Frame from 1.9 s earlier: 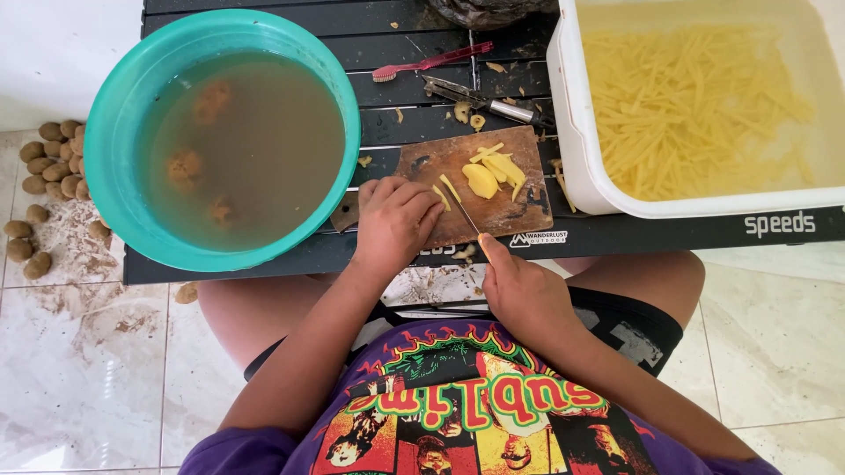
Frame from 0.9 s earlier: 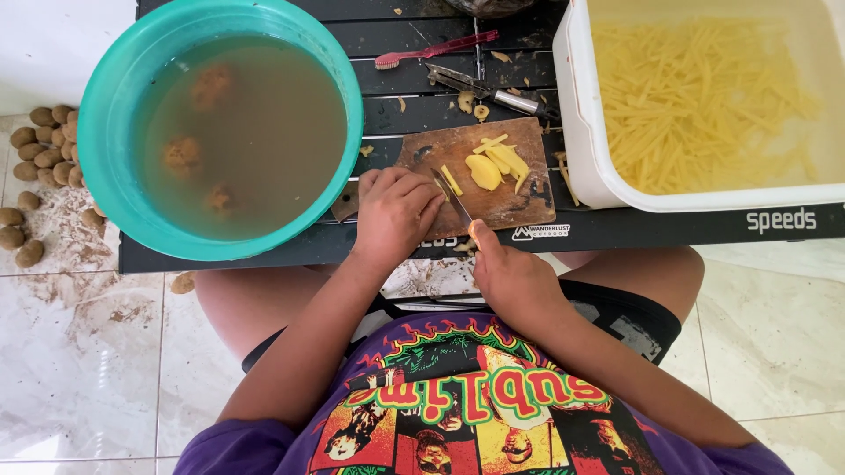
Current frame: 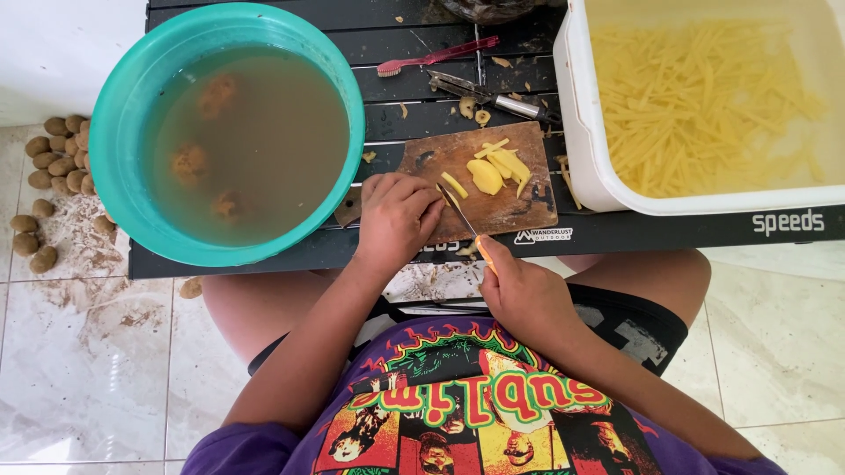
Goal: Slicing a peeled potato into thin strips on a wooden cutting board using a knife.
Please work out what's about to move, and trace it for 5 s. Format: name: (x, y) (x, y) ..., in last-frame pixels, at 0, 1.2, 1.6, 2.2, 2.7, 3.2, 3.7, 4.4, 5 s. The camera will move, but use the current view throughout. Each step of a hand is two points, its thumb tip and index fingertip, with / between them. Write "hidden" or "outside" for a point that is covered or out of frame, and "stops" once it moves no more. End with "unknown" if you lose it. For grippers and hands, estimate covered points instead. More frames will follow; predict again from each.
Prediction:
orange-handled knife: (474, 232) (464, 235) (473, 230) (484, 235) (481, 230) (481, 226) (490, 240) (454, 229) (453, 232)
potato slice: (442, 194) (443, 198) (442, 196) (458, 204) (442, 206) (430, 209) stops
left hand: (444, 198)/(441, 197) (439, 197)/(436, 198) (441, 196)/(438, 197) (447, 208)/(456, 203) (423, 205)/(432, 204) (417, 193)/(424, 197) (423, 213)/(424, 205) (430, 209)/(427, 211) (431, 208)/(428, 211)
right hand: (491, 273)/(486, 242) (481, 276)/(473, 245) (490, 271)/(484, 236) (504, 268)/(487, 247) (505, 260)/(491, 236) (500, 258)/(488, 227) (514, 274)/(503, 244) (473, 268)/(463, 237) (470, 269)/(457, 242)

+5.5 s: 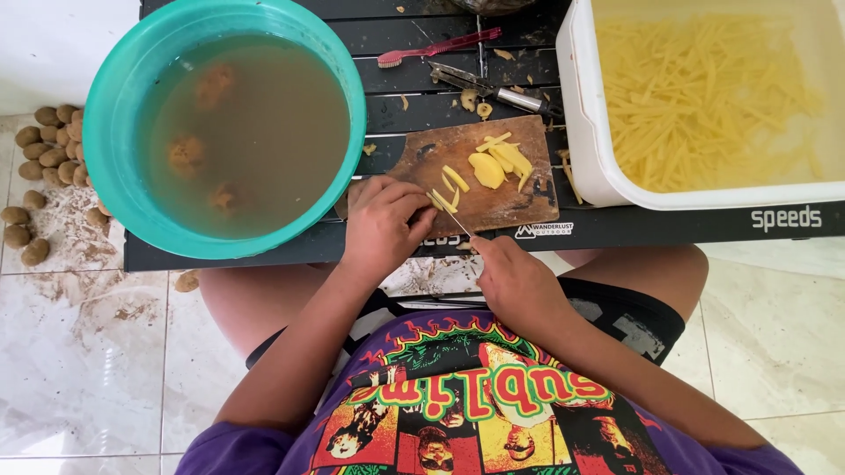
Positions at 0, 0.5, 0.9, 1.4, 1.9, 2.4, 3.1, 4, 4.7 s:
orange-handled knife: (466, 232) (463, 232) (501, 228) (496, 227) (517, 235) (498, 227) (501, 227) (503, 222) (720, 146)
left hand: (432, 205)/(428, 203) (431, 223)/(431, 175) (443, 218)/(435, 206) (442, 207)/(440, 188) (451, 219)/(445, 190) (450, 211)/(442, 192) (450, 216)/(444, 199) (425, 198)/(431, 183) (444, 185)/(457, 182)
right hand: (484, 266)/(474, 242) (483, 263)/(473, 241) (520, 261)/(515, 236) (518, 254)/(508, 233) (542, 251)/(535, 230) (517, 242)/(513, 222) (519, 241)/(517, 220) (517, 238)/(518, 214) (742, 187)/(735, 152)

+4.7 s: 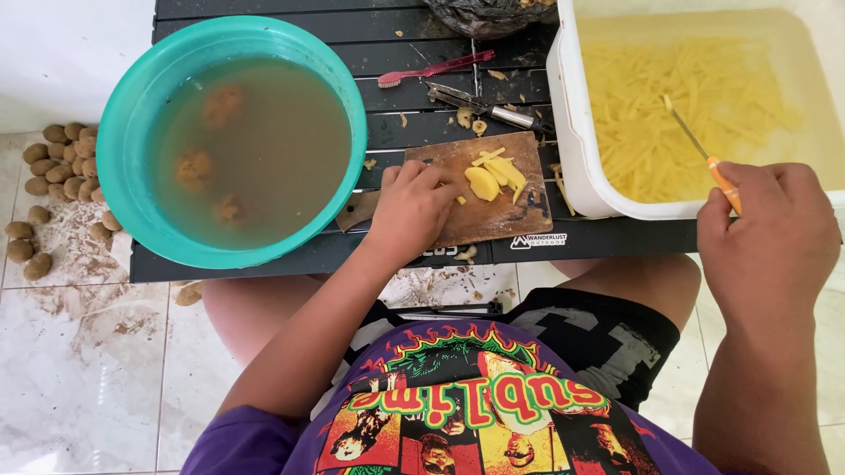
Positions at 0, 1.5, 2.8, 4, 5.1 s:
orange-handled knife: (706, 157) (478, 215) (471, 228) (496, 219) (490, 230)
small potato slice: (461, 199) (452, 196) (451, 196) (451, 195) (444, 205)
left hand: (445, 196)/(457, 192) (450, 206)/(451, 199) (447, 213)/(446, 196) (441, 202)/(445, 196) (440, 198)/(434, 196)
right hand: (729, 195)/(721, 163) (499, 247)/(486, 217) (491, 262)/(472, 232) (514, 252)/(510, 218) (517, 249)/(501, 226)

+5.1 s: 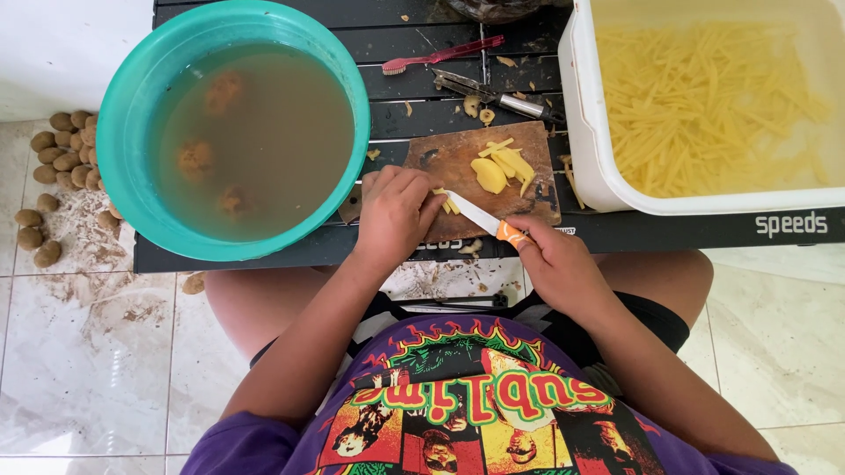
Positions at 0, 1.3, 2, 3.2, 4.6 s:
orange-handled knife: (494, 226) (726, 147) (688, 146) (566, 207) (562, 212)
wooden cutting board: (478, 181) (478, 181) (478, 181) (481, 185) (474, 200)
oval potato slice: (490, 175) (495, 181) (488, 188) (479, 206) (479, 206)
left hand: (443, 193)/(437, 191) (478, 178)/(495, 170) (480, 179)/(488, 177) (432, 223)/(441, 151) (371, 218)/(397, 180)
right hand: (522, 246)/(505, 222) (758, 189)/(748, 153) (714, 193)/(714, 157) (578, 235)/(582, 214) (581, 237)/(583, 209)

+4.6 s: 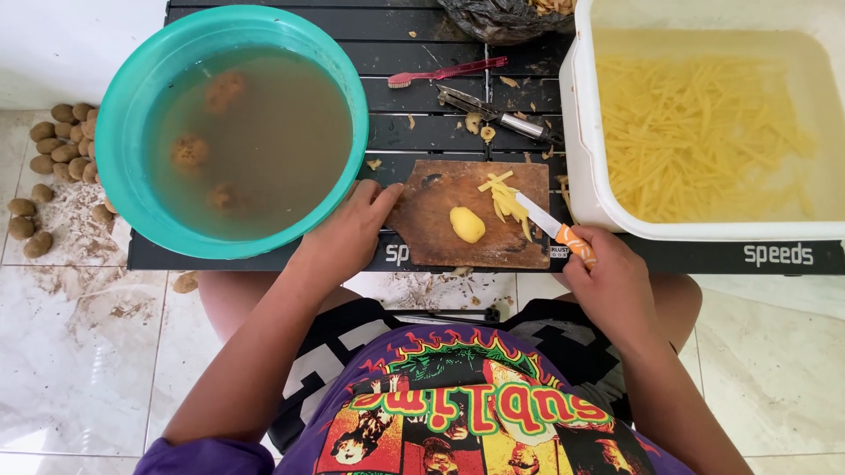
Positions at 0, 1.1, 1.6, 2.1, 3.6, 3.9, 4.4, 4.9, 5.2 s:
orange-handled knife: (554, 230) (552, 234) (552, 229) (642, 242) (560, 256) (582, 254) (580, 267) (557, 259) (562, 257)
bunch of potato strips: (506, 199) (514, 212) (511, 197) (643, 86) hidden hidden hidden hidden hidden
few thin potato strips: hidden hidden (511, 214) (511, 214) (508, 224) (510, 224) (507, 235) (504, 227) (511, 227)
left hand: (367, 226)/(394, 190) (491, 214)/(515, 194) (486, 197)/(505, 189) (615, 97)/(603, 112) (495, 206)/(501, 208) (497, 208)/(510, 213) (491, 234)/(509, 226) (497, 236)/(521, 216) (492, 229)/(518, 207)
right hand: (571, 256)/(575, 228) (573, 256)/(568, 229) (570, 257)/(569, 229) (674, 287)/(669, 247) (581, 280)/(580, 254) (606, 280)/(604, 253) (618, 300)/(602, 268) (578, 281)/(575, 254) (585, 280)/(581, 255)

